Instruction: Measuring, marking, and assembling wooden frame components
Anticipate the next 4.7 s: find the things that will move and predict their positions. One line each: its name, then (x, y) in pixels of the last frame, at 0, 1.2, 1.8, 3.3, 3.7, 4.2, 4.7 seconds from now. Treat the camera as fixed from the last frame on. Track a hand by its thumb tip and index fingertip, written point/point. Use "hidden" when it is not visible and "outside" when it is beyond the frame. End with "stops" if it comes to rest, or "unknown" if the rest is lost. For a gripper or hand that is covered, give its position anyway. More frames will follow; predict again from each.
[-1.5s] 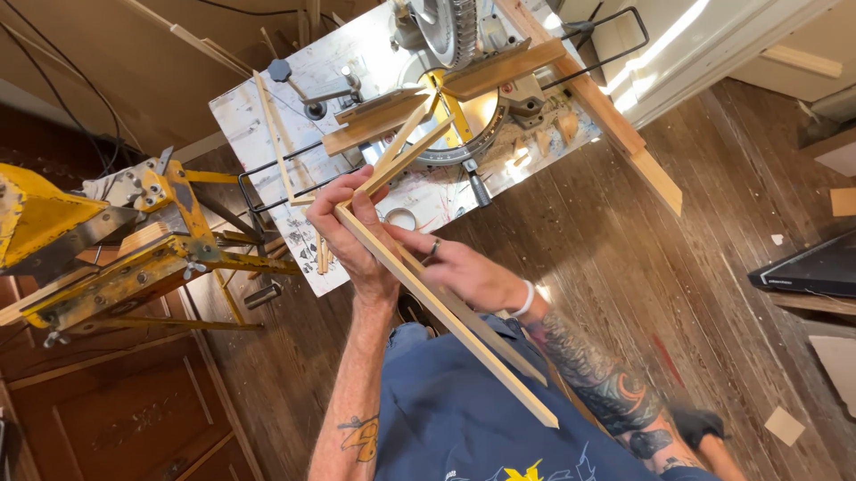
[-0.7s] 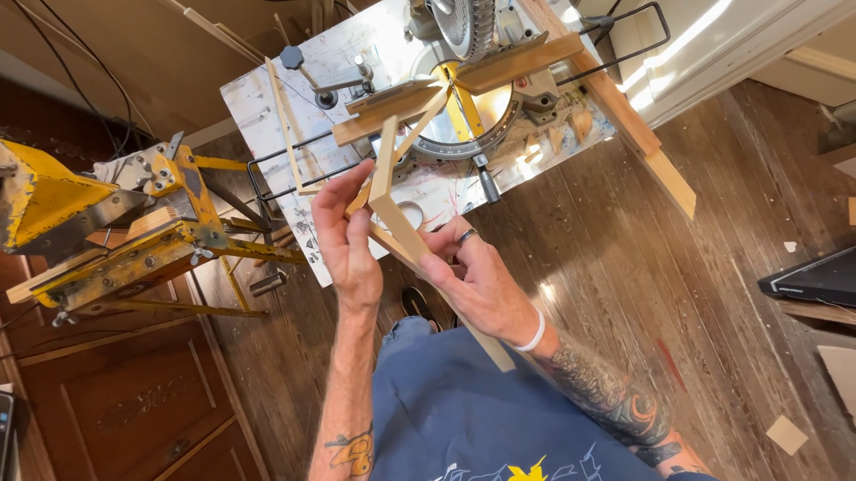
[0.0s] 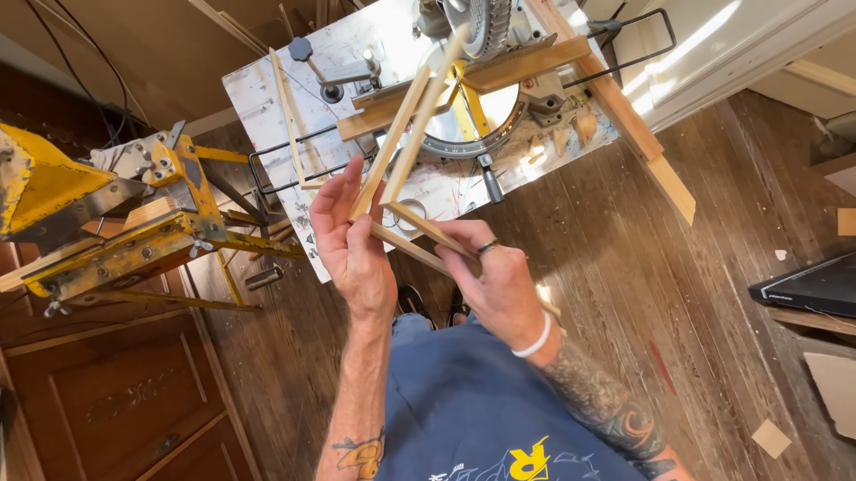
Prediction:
L-shaped wooden frame half: (388, 237) (376, 242) (370, 259) (368, 240) (365, 219) (373, 218) (348, 220)
L-shaped wooden frame half: (421, 224) (389, 244) (383, 260) (387, 241) (386, 219) (396, 221) (369, 221)
left hand: (365, 214)/(342, 179) (356, 251)/(343, 209) (320, 258)/(345, 233) (327, 293)/(346, 259) (320, 286)/(325, 254) (323, 284)/(337, 259) (309, 272)/(318, 253)
right hand: (440, 249)/(437, 227) (419, 268)/(405, 249) (414, 260)/(395, 255) (477, 283)/(473, 272) (476, 288)/(477, 276) (479, 293)/(480, 279) (472, 295)/(473, 279)

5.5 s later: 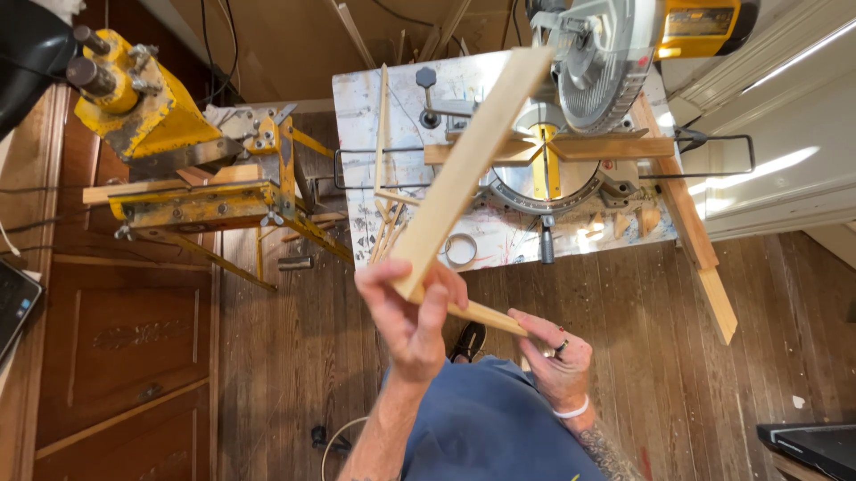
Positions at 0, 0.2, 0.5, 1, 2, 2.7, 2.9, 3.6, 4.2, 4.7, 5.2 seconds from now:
L-shaped wooden frame half: (417, 254) (406, 275) (372, 279) (314, 286) (317, 285) (363, 226) (364, 223) (370, 251) (397, 255) (372, 262) (240, 309)
L-shaped wooden frame half: (432, 262) (422, 282) (379, 277) (327, 276) (326, 275) (371, 226) (373, 224) (380, 253) (406, 257) (379, 265) (252, 304)
left hand: (436, 288)/(407, 276) (430, 309)/(398, 298) (353, 259)/(328, 242) (223, 259)/(235, 249) (190, 251)/(213, 253) (290, 157)/(268, 147) (298, 152)/(277, 142) (326, 203)/(301, 181) (371, 226)/(348, 173) (366, 247)/(356, 212) (369, 330)/(348, 307)
right hand: (517, 333)/(515, 317) (511, 332)/(513, 320) (505, 332)/(505, 315) (502, 375)/(506, 315) (500, 351)/(494, 333) (509, 315)/(483, 307) (513, 315)/(486, 304) (492, 337)/(472, 316) (494, 344)/(479, 320) (472, 339)/(461, 316) (399, 344)/(387, 319)

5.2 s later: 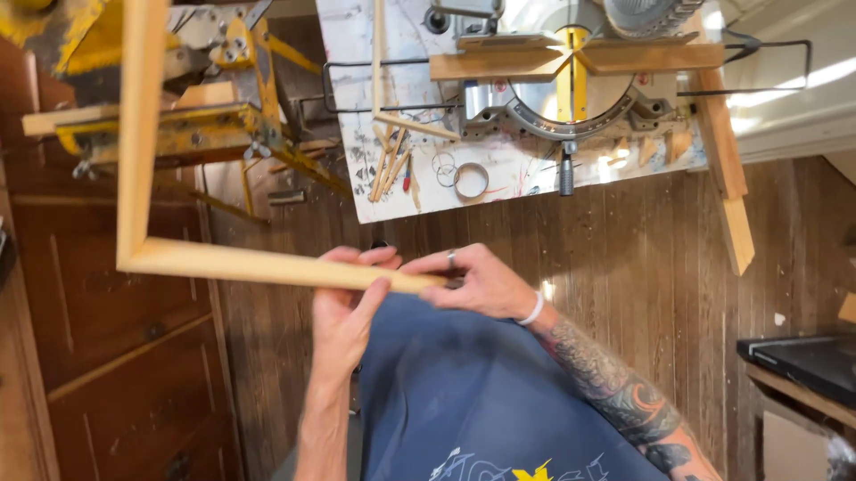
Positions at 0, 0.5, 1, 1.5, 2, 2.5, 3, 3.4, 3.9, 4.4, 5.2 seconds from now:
L-shaped wooden frame half: (234, 265) (95, 292) (147, 218) (243, 202) (226, 257) (205, 267) (227, 245) (353, 214) (371, 185) (379, 159) (380, 153)
L-shaped wooden frame half: (247, 258) (123, 285) (176, 218) (272, 201) (245, 246) (224, 255) (240, 235) (371, 223) (392, 196) (399, 167) (397, 159)
red and blue pen: (408, 175) (408, 175) (462, 236) (594, 383) (516, 363) (505, 354) (497, 311) (399, 274) (408, 258) (420, 227) (415, 225)
left hand: (383, 282)/(356, 257) (215, 290)/(194, 276) (259, 245)/(241, 222) (357, 244)/(338, 211) (376, 296)/(351, 262) (380, 304)/(348, 275) (424, 285)/(386, 260) (459, 271)/(434, 252) (441, 272)/(423, 253) (435, 288)/(431, 260) (440, 291)/(439, 288)
right hand: (417, 296)/(401, 269) (398, 187)/(419, 180) (507, 215)/(507, 199) (541, 343)/(548, 348) (471, 341)/(482, 336) (478, 327)/(474, 338) (454, 302)/(463, 303) (319, 270)/(340, 238) (343, 242)/(357, 234) (355, 209)/(372, 207) (355, 201)/(363, 198)

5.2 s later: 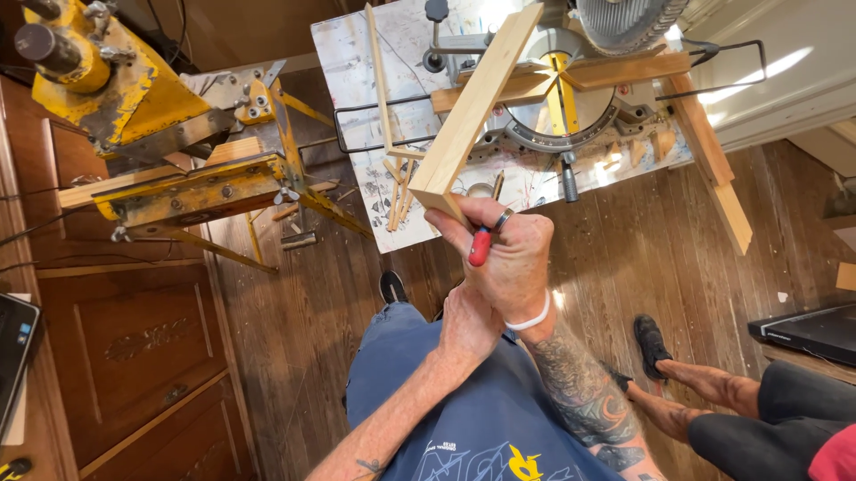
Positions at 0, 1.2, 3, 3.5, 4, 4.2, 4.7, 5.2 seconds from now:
L-shaped wooden frame half: (435, 174) (438, 161) (584, 322) (534, 294) (502, 276) (512, 204) (504, 196) (499, 177)
L-shaped wooden frame half: (451, 178) (447, 160) (620, 358) (567, 328) (532, 309) (530, 225) (520, 210) (515, 192)
red and blue pen: (486, 230) (469, 146) hidden hidden hidden outside outside outside
left hand: (494, 297)/(493, 294) (510, 262)/(478, 249) (599, 332)/(596, 325) unknown
right hand: (432, 215)/(440, 211) (422, 141)/(433, 145) unknown

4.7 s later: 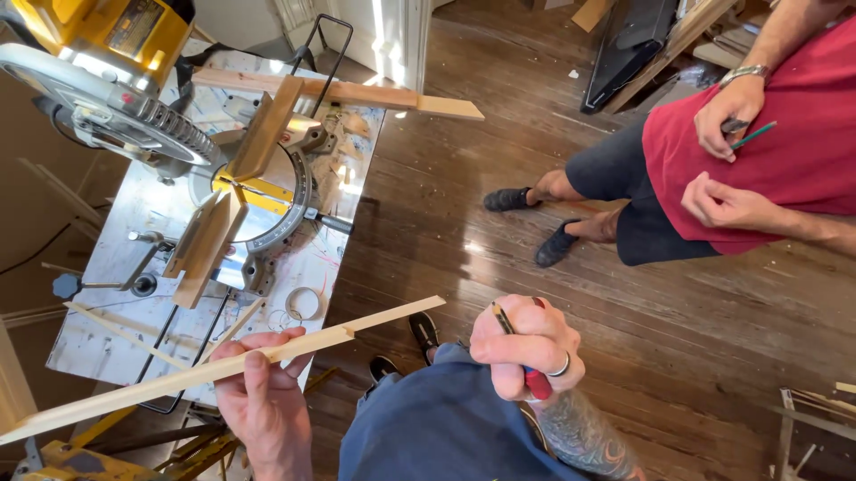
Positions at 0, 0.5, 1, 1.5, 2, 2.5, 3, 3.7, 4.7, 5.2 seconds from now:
L-shaped wooden frame half: (154, 393) (139, 385) (136, 383) (98, 411) (79, 421) (84, 417) (78, 416) (70, 451) outside outside
L-shaped wooden frame half: (187, 377) (173, 371) (169, 369) (138, 394) (128, 403) (131, 400) (124, 401) (108, 437) (304, 307) (317, 380)
red and blue pen: (523, 358) (488, 349) (480, 353) (404, 362) (395, 357) (389, 351) (418, 360) (317, 366) (426, 269) (364, 304)
left hand: (253, 353)/(245, 344) (238, 348)/(237, 336) (239, 347)/(240, 341) (238, 372)/(225, 360) (237, 376)/(214, 364) (235, 374)/(213, 363) (220, 375)/(202, 361) (265, 383)/(243, 381) outside outside
right hand: (495, 325)/(485, 347) (469, 326)/(439, 330) (451, 336)/(439, 322) (373, 347)/(379, 350) (366, 344)/(365, 347) (359, 344)/(357, 344) (384, 353)/(389, 353) (285, 372)/(300, 389) (407, 278)/(421, 286) (358, 310)/(365, 307)

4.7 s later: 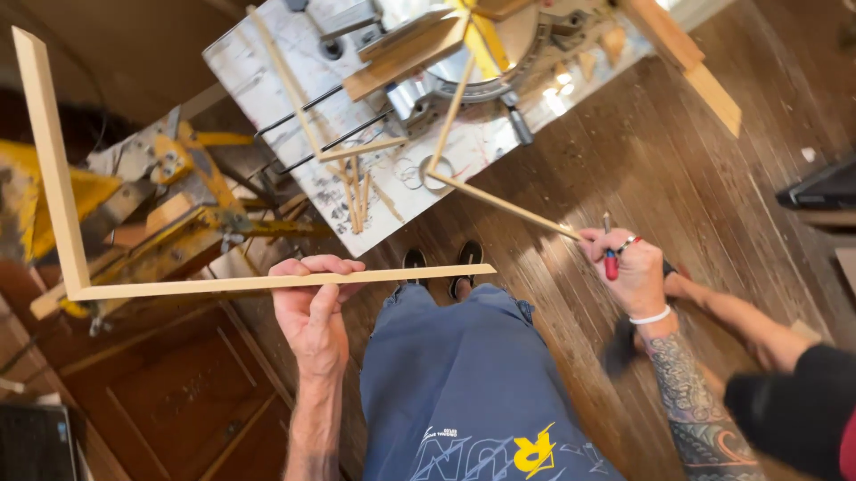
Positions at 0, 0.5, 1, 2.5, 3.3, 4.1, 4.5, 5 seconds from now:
L-shaped wooden frame half: (201, 286) (199, 373) (229, 364) (173, 382) (7, 430) outside outside outside
L-shaped wooden frame half: (468, 190) (398, 244) (385, 206) (384, 184) stops
red and blue pen: (610, 251) (486, 218) (462, 180) (400, 252) (228, 297) (157, 296) (137, 302) (133, 298)
left hand: (330, 281)/(304, 270) (311, 322)/(285, 325) (321, 314)/(300, 318) (269, 335)/(251, 337) (108, 377)/(89, 381) (29, 353)/(29, 349) (16, 350)/(19, 346) (13, 351)/(12, 349)
right hand: (580, 241)/(592, 262) (478, 219)/(484, 221) (461, 181)/(461, 178) (374, 285)/(370, 272) (207, 312)/(201, 304) (146, 302)/(132, 296) (123, 302)/(107, 293) (119, 300)/(107, 294)

